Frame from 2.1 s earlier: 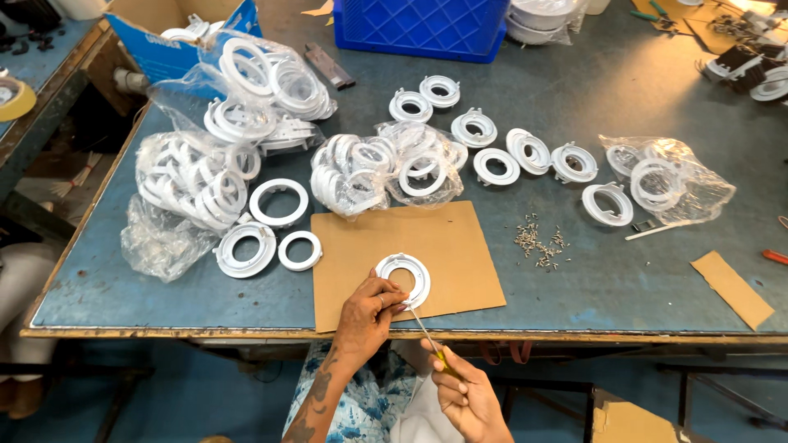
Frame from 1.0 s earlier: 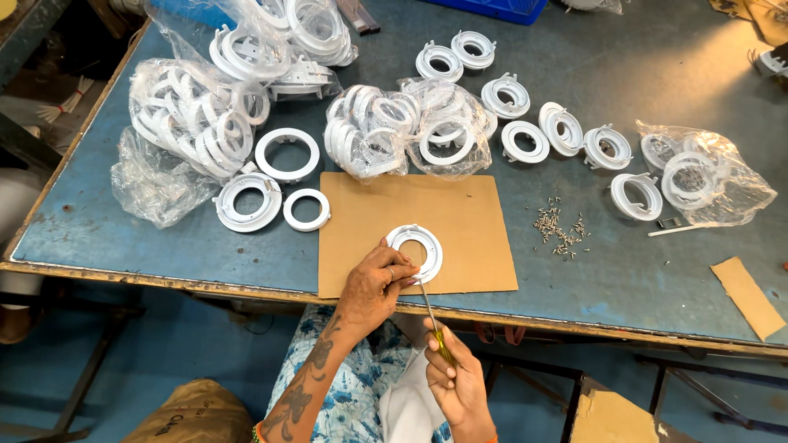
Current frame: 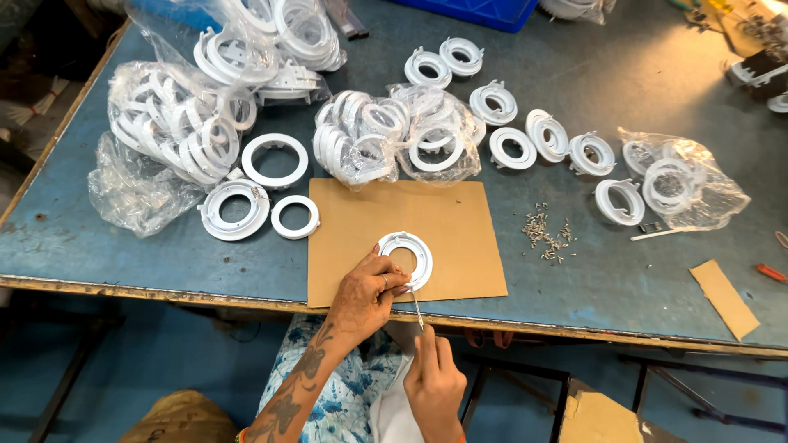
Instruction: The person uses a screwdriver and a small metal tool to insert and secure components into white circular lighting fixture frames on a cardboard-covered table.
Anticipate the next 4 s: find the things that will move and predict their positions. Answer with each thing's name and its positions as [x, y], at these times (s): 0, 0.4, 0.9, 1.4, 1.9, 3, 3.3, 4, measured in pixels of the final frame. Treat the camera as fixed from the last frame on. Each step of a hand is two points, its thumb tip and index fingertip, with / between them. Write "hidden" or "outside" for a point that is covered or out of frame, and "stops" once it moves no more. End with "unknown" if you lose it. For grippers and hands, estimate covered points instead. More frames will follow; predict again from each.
yellow-handled screwdriver: [422, 327] [431, 345] [427, 326] [431, 340] [427, 328] [426, 337] stops
right hand: [420, 339]/[425, 325] [447, 340]/[427, 347] [432, 342]/[438, 335] [444, 341]/[428, 348] [427, 347]/[433, 332] [420, 338]/[422, 334] [438, 340]/[425, 348] [439, 341]/[419, 338]

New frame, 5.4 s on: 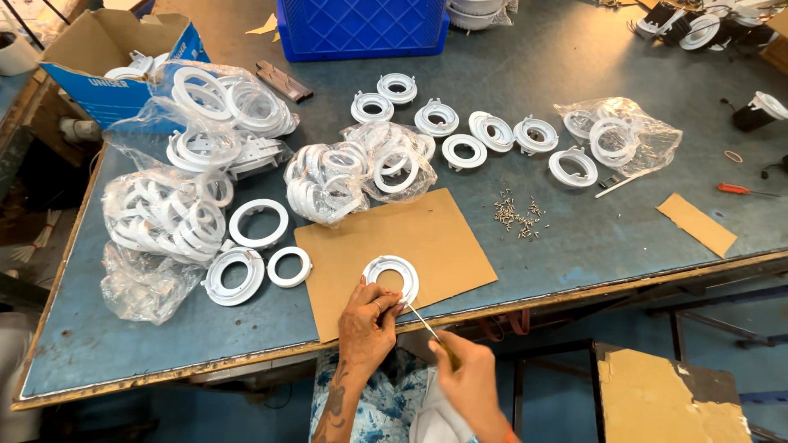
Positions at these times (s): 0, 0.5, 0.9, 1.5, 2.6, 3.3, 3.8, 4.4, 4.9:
right hand: [433, 346]/[435, 337] [446, 341]/[428, 348] [441, 343]/[429, 348] [445, 340]/[427, 346] [447, 330]/[436, 343] [433, 338]/[432, 337] [439, 336]/[434, 342] [448, 333]/[427, 351] [438, 341]/[441, 333]

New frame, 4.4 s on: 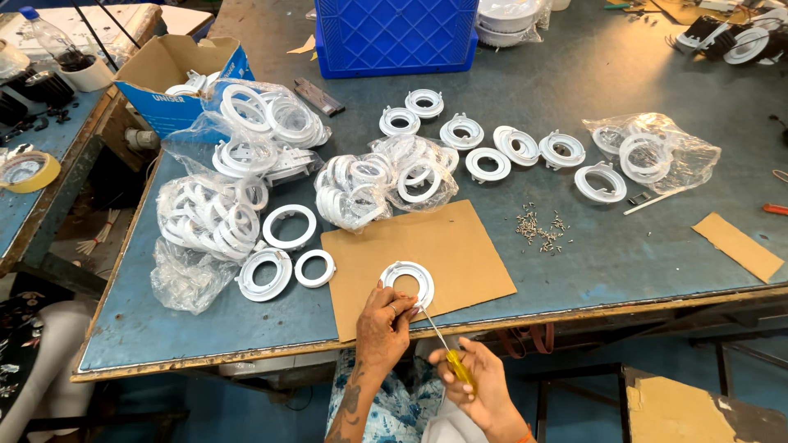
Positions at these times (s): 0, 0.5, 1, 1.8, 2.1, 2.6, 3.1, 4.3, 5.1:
yellow-handled screwdriver: [448, 351] [447, 339] [451, 351] [453, 341] stops
right hand: [461, 343]/[439, 359] [450, 350]/[454, 342] [457, 345]/[443, 355] [467, 339]/[451, 348] [461, 346]/[460, 336] [457, 348]/[457, 332] [462, 340]/[452, 350] [453, 346]/[452, 331] [453, 343]/[450, 333]

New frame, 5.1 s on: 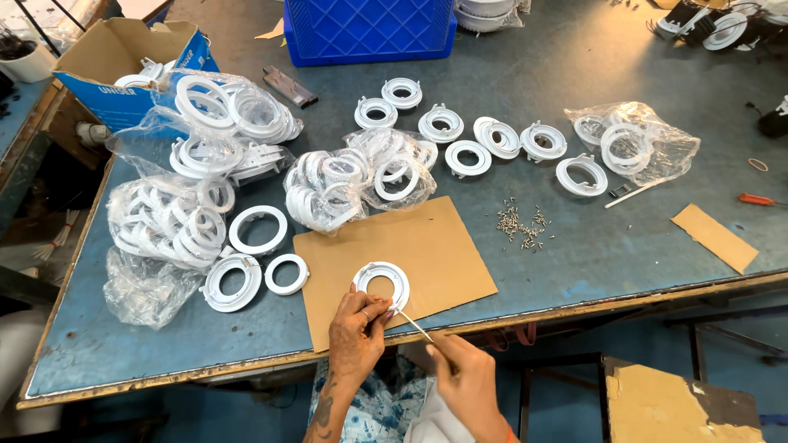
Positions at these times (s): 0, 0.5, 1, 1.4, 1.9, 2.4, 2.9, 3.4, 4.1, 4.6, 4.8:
white circular light fixture frame: [380, 288] [381, 288] [382, 290] [381, 287] [378, 288] [372, 289] [351, 284] [368, 296] [379, 290] stops
yellow-handled screwdriver: [431, 341] [435, 345] [465, 327] [448, 268] stops
left hand: [388, 312]/[392, 299] [388, 312]/[391, 298] [385, 313]/[390, 301] [385, 313]/[388, 300] [384, 314]/[387, 302] [381, 317]/[381, 305] [389, 308]/[387, 297] [386, 308]/[384, 295] [382, 316]/[375, 295] [419, 346]/[420, 335] [419, 355]/[423, 350]
right hand: [432, 346]/[429, 335] [439, 342]/[425, 345] [461, 330]/[463, 319] [448, 287]/[448, 273] [396, 321]/[400, 319] [469, 290]/[475, 290] [538, 228]/[537, 223] [569, 214]/[568, 208] [538, 217]/[540, 211] [439, 344]/[438, 329] [432, 364]/[429, 318]

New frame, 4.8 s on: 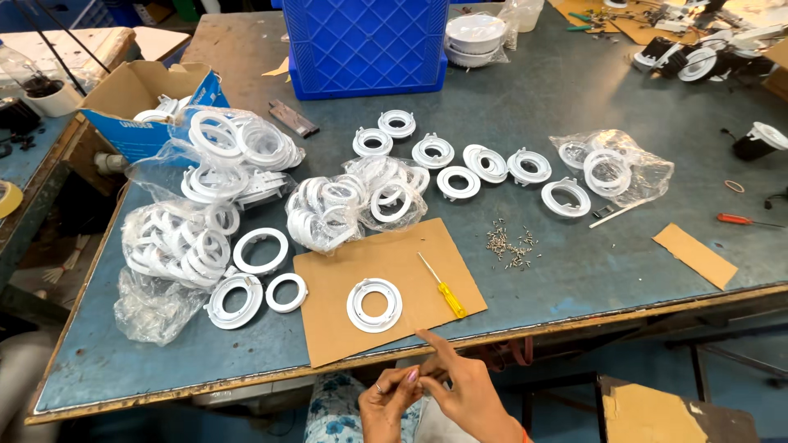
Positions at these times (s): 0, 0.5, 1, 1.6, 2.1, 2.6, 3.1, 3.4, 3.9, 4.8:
yellow-handled screwdriver: [442, 287] [442, 287] [444, 287] [438, 378] [427, 386] [432, 386] [435, 397] [440, 398] [457, 380] [455, 278]
small metal screw: hidden [410, 374] [386, 361] [356, 345] [390, 356] [395, 357] [404, 358] [415, 359] hidden hidden
left hand: [412, 374]/[415, 370] [406, 378]/[411, 373] [369, 360]/[379, 360] [348, 348]/[359, 346] [379, 352]/[392, 357] [388, 352]/[398, 360] [402, 353]/[409, 363] [411, 357]/[416, 358] [384, 342]/[382, 328] [380, 323]/[379, 316]
right hand: [421, 380]/[418, 335] [413, 379]/[415, 349] [434, 310]/[443, 295] [434, 382]/[429, 352] [429, 396]/[422, 372] [433, 397]/[427, 371] [446, 391]/[426, 382] [450, 391]/[430, 384] [459, 389]/[452, 367] [438, 302]/[435, 282]

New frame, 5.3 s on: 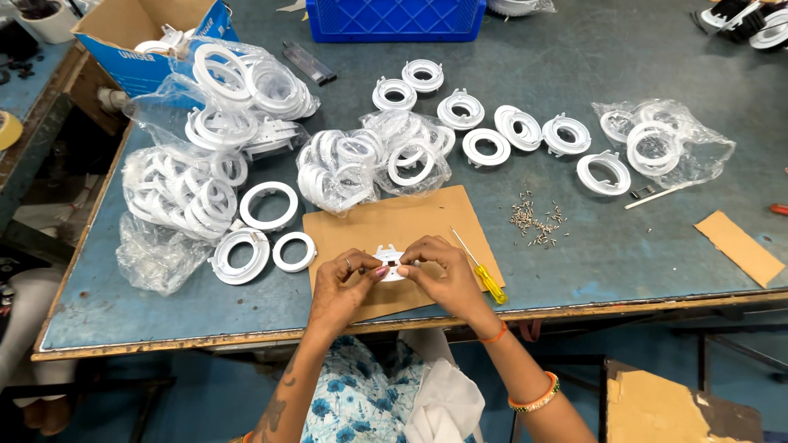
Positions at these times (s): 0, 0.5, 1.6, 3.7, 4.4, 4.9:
white circular light fixture frame: [389, 263] [393, 264] [398, 260] [419, 260] [398, 260] [393, 256]
left hand: [383, 271]/[383, 269] [388, 270]/[384, 264] [398, 267]/[395, 263] [405, 283]/[407, 276] [395, 264]/[394, 259] [385, 257]/[389, 257]
right hand: [401, 271]/[403, 265] [401, 266]/[402, 261] [410, 264]/[411, 260] [514, 270]/[518, 260] [478, 267]/[486, 246] [479, 261]/[483, 247]

